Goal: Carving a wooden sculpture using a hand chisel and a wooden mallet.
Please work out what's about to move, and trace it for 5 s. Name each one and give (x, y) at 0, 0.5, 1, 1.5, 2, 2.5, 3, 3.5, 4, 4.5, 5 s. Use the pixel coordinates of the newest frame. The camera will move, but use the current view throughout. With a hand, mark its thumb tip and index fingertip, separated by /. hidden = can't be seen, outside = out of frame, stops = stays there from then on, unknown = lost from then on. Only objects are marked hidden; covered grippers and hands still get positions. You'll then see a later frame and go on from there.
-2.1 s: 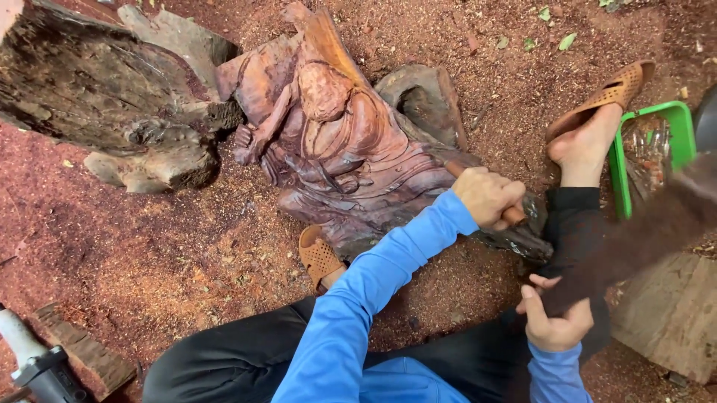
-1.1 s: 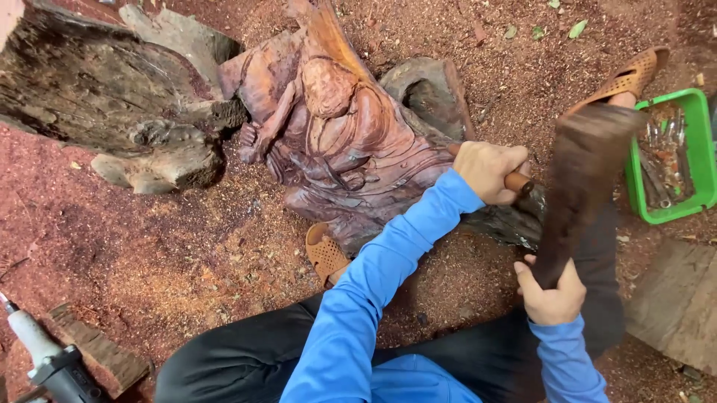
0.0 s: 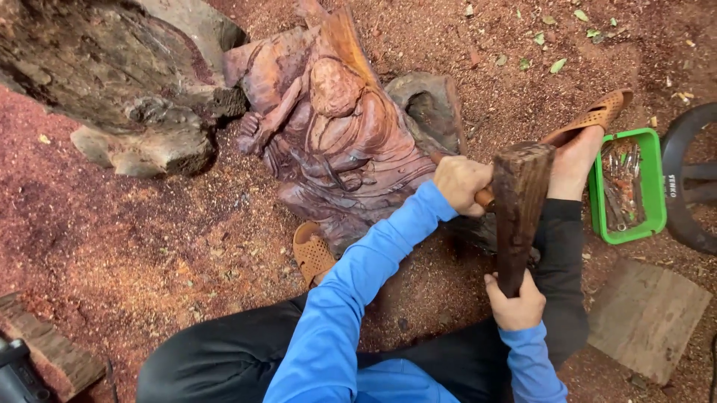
wood-handled chisel: (456, 178) (505, 195) (506, 176) (508, 179) (496, 158) (389, 215) (225, 305) (236, 336) (294, 291) (272, 323) (404, 244)
wooden mallet: (519, 213) (630, 257) (596, 208) (619, 219) (572, 196) (589, 225) (605, 239) (601, 240) (610, 245) (600, 263) (615, 284)
left hand: (485, 200)/(488, 189) (539, 226)/(538, 210) (548, 194)/(540, 179) (545, 194)/(543, 179) (536, 179)/(532, 163) (420, 233)/(415, 219) (304, 311)/(286, 296) (298, 367)/(288, 351) (385, 354)/(378, 340) (418, 320)/(405, 301) (447, 271)/(447, 253)
right hand: (491, 284)/(502, 275) (534, 307)/(542, 306) (531, 272)/(540, 272) (531, 270)/(539, 272) (525, 270)/(533, 274) (552, 290)/(548, 275) (583, 272)/(575, 261) (583, 273)/(574, 261) (592, 272)/(583, 261) (593, 276)/(580, 261) (588, 301)/(587, 278)

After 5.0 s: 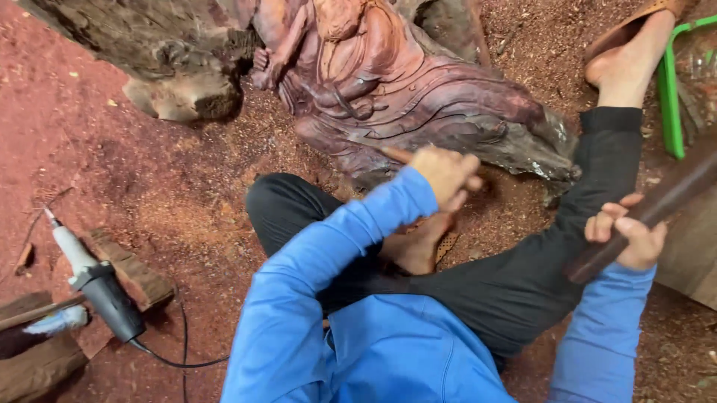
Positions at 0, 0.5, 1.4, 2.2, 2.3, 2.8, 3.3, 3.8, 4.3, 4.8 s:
wood-handled chisel: (410, 159) (475, 113) (531, 110) (530, 103) (532, 99) (513, 98) (509, 102) (486, 104) (496, 114) (487, 111)
wooden mallet: (661, 204) (630, 206) (671, 222) (624, 148) (666, 170) (591, 154) (671, 186) (587, 162) (658, 191) (568, 151)
left hand: (456, 187)/(455, 167) (528, 147)/(512, 138) (587, 143)/(590, 128) (584, 130)/(579, 115) (589, 126)/(580, 113) (557, 134)/(557, 115) (550, 128)/(553, 111) (530, 133)/(532, 116) (534, 149)/(537, 131) (526, 142)/(528, 127)
right hand: (624, 224)/(627, 198) (571, 257)/(574, 217) (586, 241)/(615, 217) (553, 208)/(572, 193) (557, 210)/(577, 193) (528, 217)/(545, 202) (540, 219)/(561, 207) (508, 213)/(524, 203) (535, 238)/(555, 229) (501, 216)/(522, 201)

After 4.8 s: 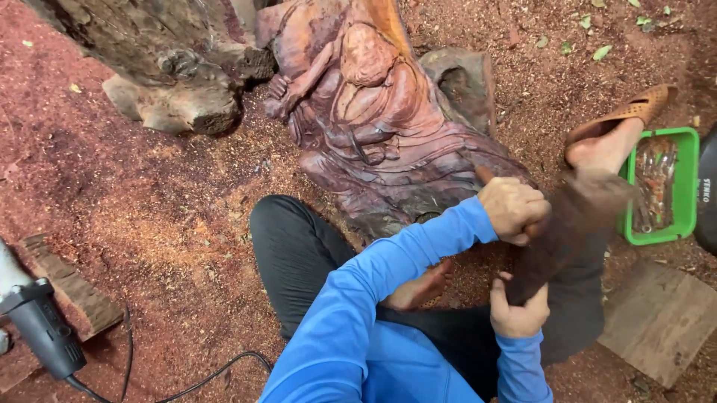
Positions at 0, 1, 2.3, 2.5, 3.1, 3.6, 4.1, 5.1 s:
wood-handled chisel: (500, 193) (505, 190) (239, 198) (242, 201) (337, 229) (500, 266) (480, 273) (507, 239)
wooden mallet: (566, 235) (656, 317) (620, 276) (611, 272) (624, 275) (633, 272) (612, 262) (616, 254)
left hand: (534, 226)/(538, 215) (539, 226)/(543, 219) (247, 205)/(237, 204) (250, 206)/(240, 200) (382, 249)/(375, 245) (536, 309)/(545, 294) (530, 311)/(518, 301) (561, 275)/(560, 263)
right hand: (504, 287)/(523, 275) (531, 311)/(543, 301) (588, 300)/(594, 277) (585, 298)/(592, 266) (613, 312)/(597, 266) (614, 310)/(608, 263) (601, 301)/(587, 256) (580, 298)/(588, 257)

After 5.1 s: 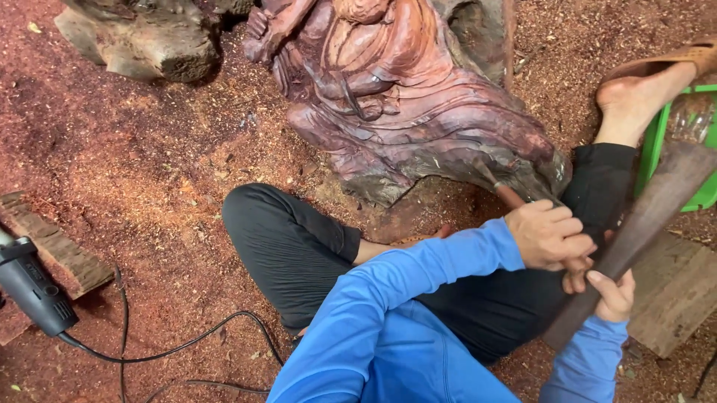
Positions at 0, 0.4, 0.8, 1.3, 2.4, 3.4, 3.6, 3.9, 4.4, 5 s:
wood-handled chisel: (527, 213) (539, 194) (541, 183) (535, 177) (537, 171) (492, 164) (525, 201) (544, 192) (543, 179) (542, 169)
wooden mallet: (641, 233) (665, 300) (656, 285) (633, 182) (675, 292) (583, 180) (636, 220) (671, 305) (693, 264) (636, 184)
left hand: (583, 254)/(585, 242) (602, 211)/(584, 212) (597, 201)/(597, 193) (581, 197)/(580, 184) (580, 180)/(579, 170) (540, 176)/(534, 170) (567, 226)/(572, 208) (593, 220)/(594, 205) (595, 194)/(588, 189) (592, 188)/(589, 174)
right hand: (595, 276)/(609, 235) (619, 283)/(645, 270) (618, 265)/(634, 261) (597, 259)/(620, 252) (672, 261)/(691, 252) (560, 260)/(587, 248) (568, 273)/(601, 267) (594, 297)/(620, 291) (626, 274)/(644, 266) (604, 260)/(623, 251)

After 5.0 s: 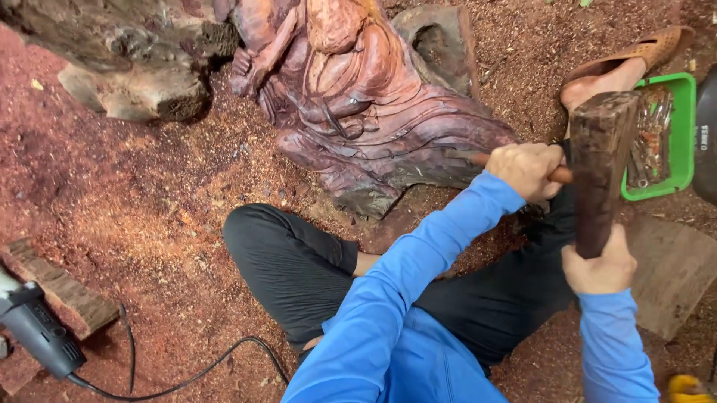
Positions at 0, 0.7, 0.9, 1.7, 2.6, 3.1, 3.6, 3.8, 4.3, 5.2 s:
wood-handled chisel: (510, 166) (492, 156) (492, 151) (471, 159) (490, 168) (484, 169) (478, 169) (481, 175) (474, 171) (460, 175)
wooden mallet: (599, 170) (657, 169) (664, 231) (604, 155) (636, 250) (571, 174) (560, 168) (643, 262) (622, 230) (534, 195)
left hand: (557, 178)/(552, 165) (536, 149)/(524, 150) (542, 143)/(531, 140) (518, 158)/(509, 152) (535, 160)/(527, 162) (521, 170)/(511, 165) (520, 175)/(515, 164) (520, 163)/(509, 170) (513, 170)/(511, 164) (497, 182)/(492, 175)
right hand: (584, 245)/(599, 234) (598, 241)/(614, 220) (635, 227)/(665, 201) (606, 235)/(631, 218) (610, 235)/(628, 220) (576, 234)/(598, 222) (569, 237)/(586, 219) (616, 248)/(636, 232) (579, 234)/(599, 211) (528, 266)/(540, 259)

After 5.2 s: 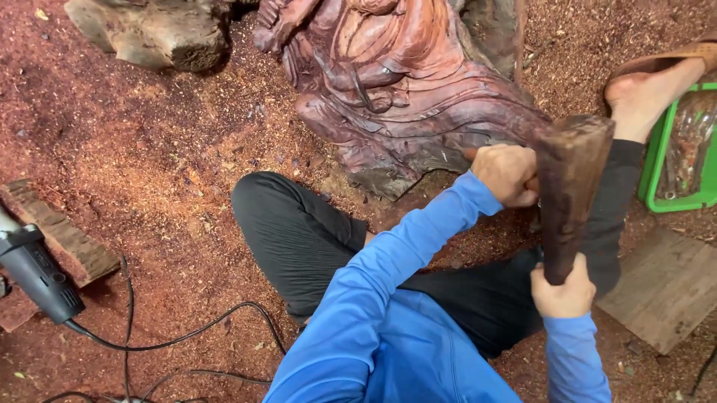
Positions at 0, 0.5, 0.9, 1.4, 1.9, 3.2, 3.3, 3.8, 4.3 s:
wood-handled chisel: (496, 166) (495, 182) (524, 182) (528, 201) (407, 207) (223, 146) (222, 146) (369, 122) (478, 113)
wooden mallet: (569, 196) (643, 194) (657, 293) (625, 229) (552, 231) (630, 270) (624, 265) (647, 304) (611, 283)
left hand: (536, 178)/(533, 170) (541, 203)/(534, 189) (560, 204)/(563, 188) (565, 226)/(565, 210) (439, 235)/(434, 218) (239, 147)/(234, 148) (237, 149)/(234, 148) (390, 134)/(396, 112) (495, 126)/(494, 109)
right hand: (548, 269)/(563, 263) (554, 262)/(569, 254) (581, 296)/(594, 294) (556, 289)/(574, 279) (519, 299)/(533, 289) (600, 332)/(584, 295) (599, 327)/(581, 289) (594, 338)/(593, 283) (566, 321)/(562, 279)

